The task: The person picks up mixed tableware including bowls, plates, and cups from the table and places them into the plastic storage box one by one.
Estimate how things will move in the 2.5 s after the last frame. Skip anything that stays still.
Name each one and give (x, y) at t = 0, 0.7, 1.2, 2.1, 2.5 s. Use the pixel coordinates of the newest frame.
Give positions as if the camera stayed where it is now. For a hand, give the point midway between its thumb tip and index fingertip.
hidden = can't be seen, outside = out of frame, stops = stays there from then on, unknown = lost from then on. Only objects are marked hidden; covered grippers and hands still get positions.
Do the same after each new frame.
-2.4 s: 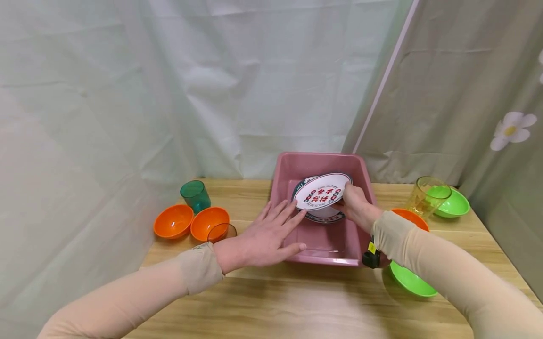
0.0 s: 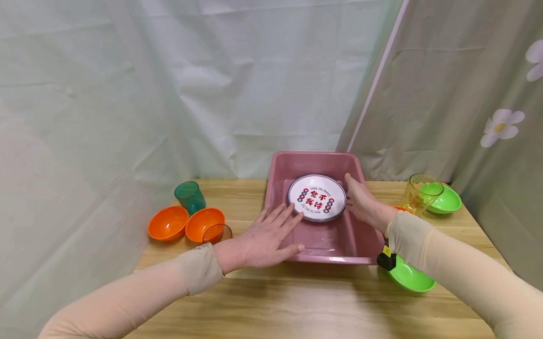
right hand: (338, 178) (335, 202) (347, 232) (345, 232) (351, 229)

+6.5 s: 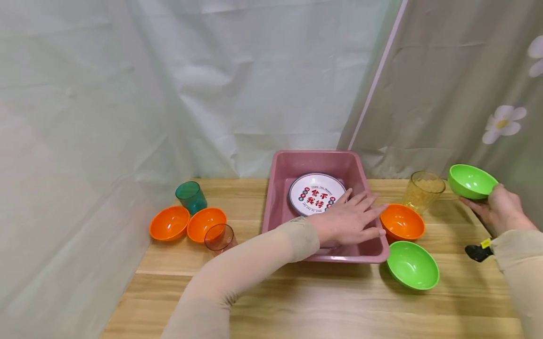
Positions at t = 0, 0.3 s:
left hand: (380, 219) (366, 215)

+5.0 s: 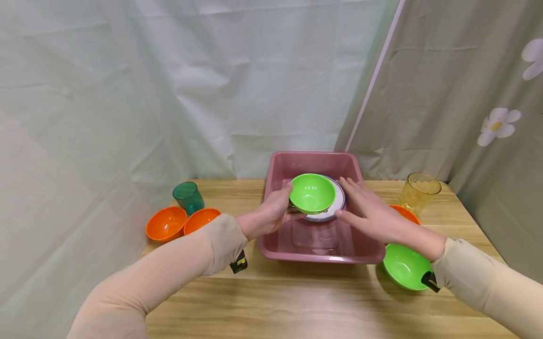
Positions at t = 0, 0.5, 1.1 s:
green plastic bowl: (311, 193) (310, 193) (311, 181)
right hand: (330, 195) (337, 221) (339, 223)

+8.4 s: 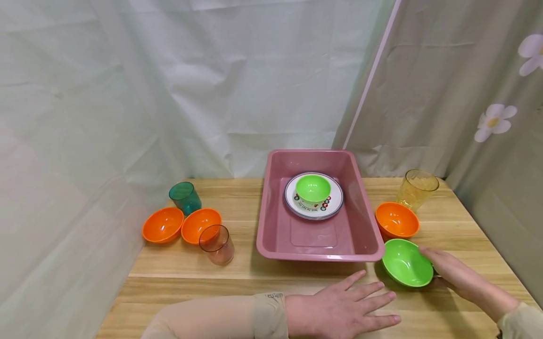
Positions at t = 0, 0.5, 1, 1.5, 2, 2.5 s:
green plastic bowl: (407, 263) (407, 263) (415, 263) (425, 262) (429, 249) (410, 224)

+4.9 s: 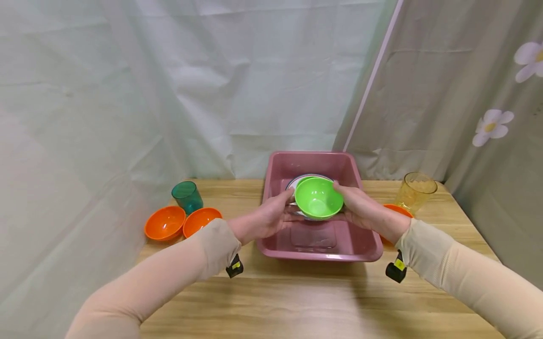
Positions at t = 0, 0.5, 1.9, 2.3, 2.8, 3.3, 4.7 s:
green plastic bowl: (319, 198) (317, 198) (313, 191) (308, 188) (305, 186) (305, 185) (314, 166)
left hand: (288, 194) (291, 192) (289, 183) (283, 179) (281, 177) (282, 175) (295, 158)
right hand: (318, 186) (318, 186) (327, 185) (336, 189) (334, 205) (332, 219) unknown

